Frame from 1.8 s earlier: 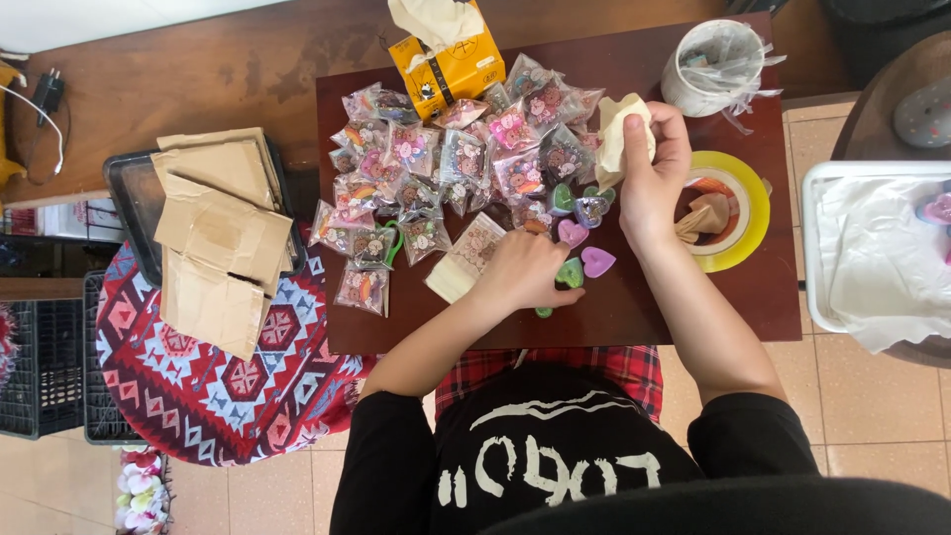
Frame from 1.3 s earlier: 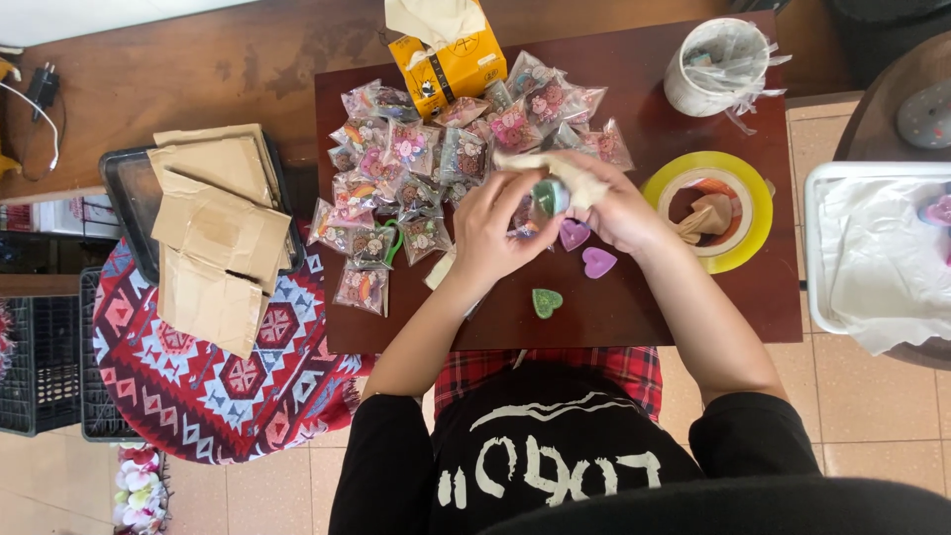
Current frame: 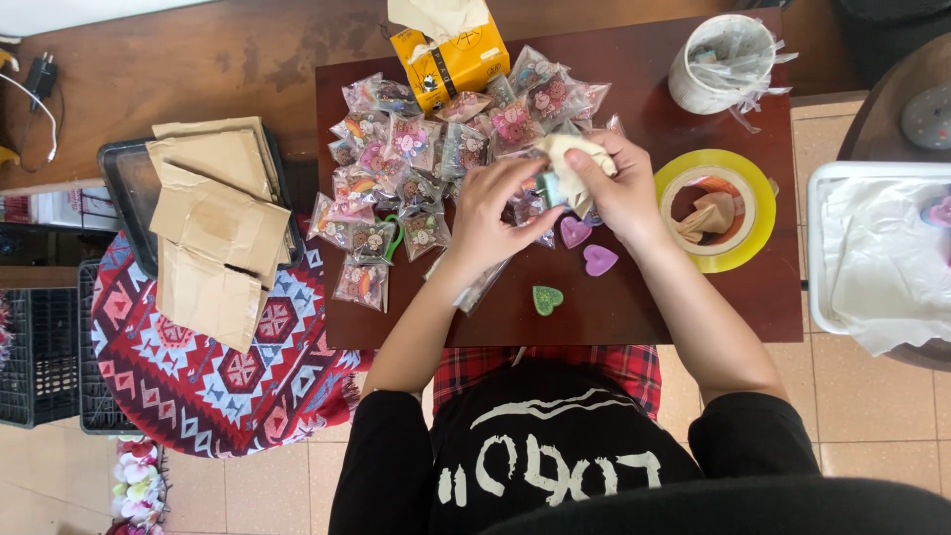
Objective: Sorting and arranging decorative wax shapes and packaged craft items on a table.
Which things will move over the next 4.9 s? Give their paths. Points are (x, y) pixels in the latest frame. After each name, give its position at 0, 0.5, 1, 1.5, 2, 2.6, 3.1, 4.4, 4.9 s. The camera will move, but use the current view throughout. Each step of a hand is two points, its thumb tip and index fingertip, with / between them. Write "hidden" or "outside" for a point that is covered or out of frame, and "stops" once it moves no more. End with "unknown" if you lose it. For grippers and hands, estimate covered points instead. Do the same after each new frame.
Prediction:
crumpled cream tissue: (576, 160) (599, 140) (599, 139) (581, 152) (555, 178) (570, 168) (570, 171) (562, 184) (558, 198)
green wax heart: (551, 187) (557, 268) stops
green wax heart: (547, 299) (547, 299) (547, 299) (526, 203) (539, 189) (544, 178) (547, 191) (533, 188) (528, 187)
left hand: (557, 210)/(540, 161) (565, 284)/(546, 254) (563, 329)/(531, 265) (541, 218)/(524, 196) (550, 210)/(519, 156) (544, 199)/(531, 164) (559, 218)/(549, 165) (552, 209)/(531, 167) (546, 211)/(524, 170)
right hand: (568, 158)/(565, 158) (613, 121)/(600, 124) (617, 121)/(602, 123) (596, 142)/(589, 132) (567, 175)/(546, 163) (577, 165)/(568, 148) (573, 168)/(561, 150) (560, 183)/(538, 174) (557, 199)/(536, 168)

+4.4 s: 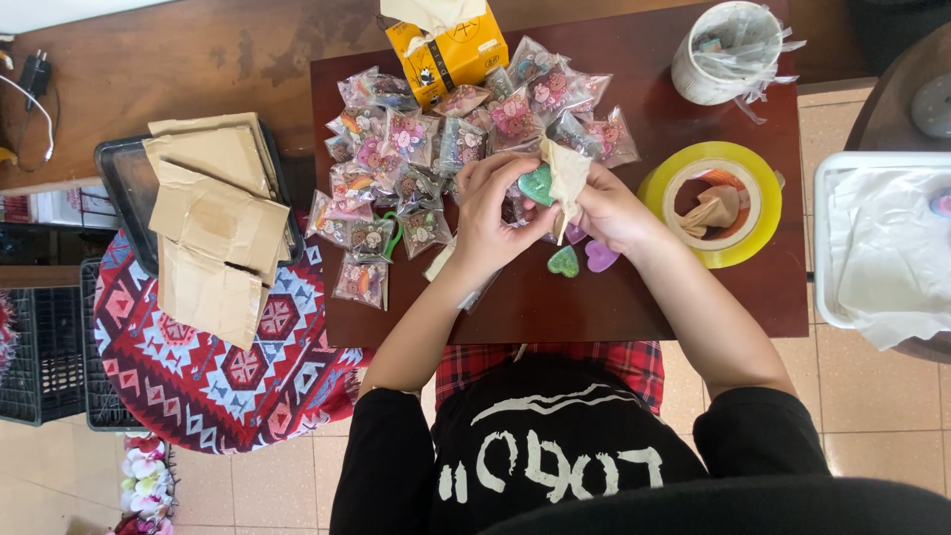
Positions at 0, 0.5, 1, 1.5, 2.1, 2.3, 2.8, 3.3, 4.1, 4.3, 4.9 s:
crumpled cream tissue: (565, 178) (561, 194) (572, 185) (558, 181) (656, 124) (663, 125) (666, 122) (622, 123) (569, 167) stops
green wax heart: (535, 184) (530, 183) (539, 194) (538, 192) (526, 198) (551, 226) (566, 232) stops
blue-purple wax heart: (595, 204) (595, 204) (595, 204) (595, 204) (595, 204) (595, 204) (599, 196) (569, 195) (550, 183) stops
left hand: (555, 205)/(532, 162) (548, 207)/(525, 165) (554, 212)/(538, 172) (544, 213)/(534, 152) (542, 213)/(532, 168) (563, 236)/(567, 196) (597, 236)/(594, 175) (581, 221)/(572, 178) (553, 199)/(523, 150) (537, 202)/(520, 157) (544, 200)/(526, 154)
right hand: (563, 178)/(540, 169) (559, 195)/(538, 163) (568, 180)/(540, 156) (561, 178)/(535, 164) (679, 107)/(652, 110) (687, 113)/(658, 114) (690, 111)/(658, 110) (665, 107)/(631, 99) (576, 158)/(558, 139) (572, 161)/(557, 142) (570, 162)/(562, 134)

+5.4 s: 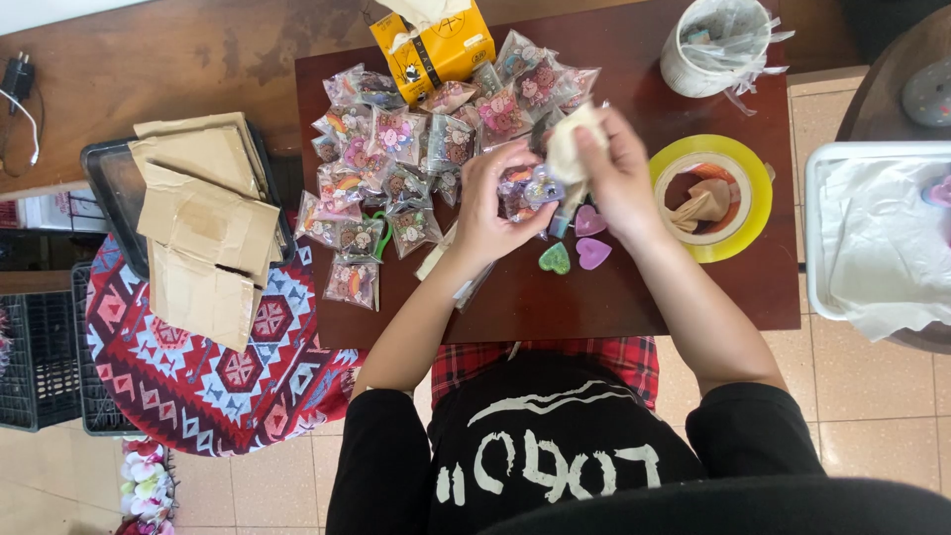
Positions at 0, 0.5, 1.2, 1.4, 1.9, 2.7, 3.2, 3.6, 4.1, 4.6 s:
crumpled cream tissue: (574, 146) (639, 118) (630, 121) (632, 122) (675, 110) (698, 207) (686, 201) stops
blue-purple wax heart: (544, 189) (566, 186) (563, 186) (559, 191) (567, 206) (560, 218) stops
stack of empty printed plastic bags: (441, 257) (441, 257) (441, 257) (441, 257) (441, 257) (464, 265) (451, 272) (474, 180) (471, 187) (472, 191)
left hand: (553, 203)/(520, 142) (566, 210)/(562, 145) (546, 212)/(543, 163) (540, 212)/(541, 186) (564, 211)/(561, 183) (492, 283)/(454, 223) (487, 278)/(446, 221) (508, 203)/(463, 120) (516, 207)/(480, 137) (517, 211)/(493, 146)
right hand: (573, 138)/(562, 132) (679, 94)/(660, 68) (656, 98)/(653, 76) (655, 97)/(648, 77) (709, 85)/(709, 72) (692, 216)/(698, 183) (694, 192)/(711, 175) (606, 147)/(602, 134) (539, 164)/(541, 157) (536, 171)/(541, 160)

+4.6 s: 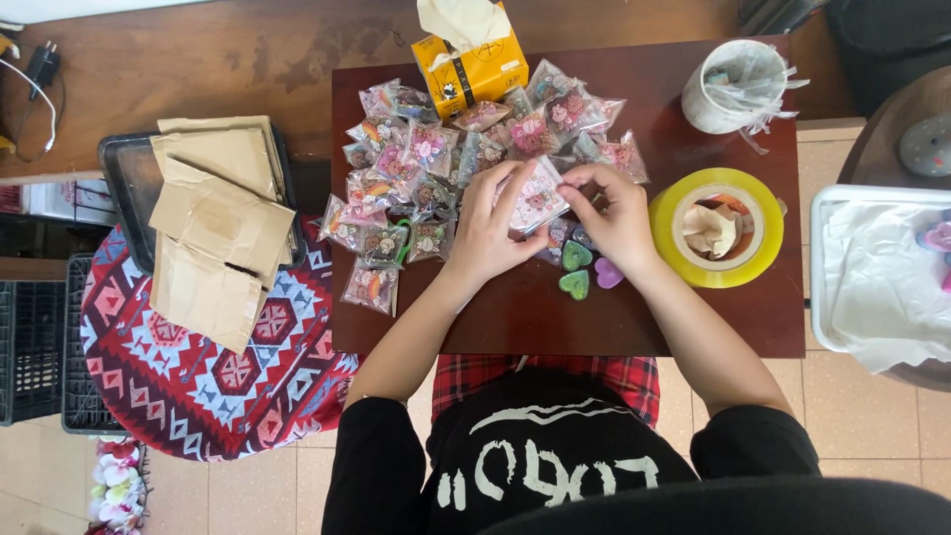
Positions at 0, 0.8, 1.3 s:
right hand: (562, 190)/(568, 179) (600, 162)/(605, 163) (607, 159)/(618, 154)

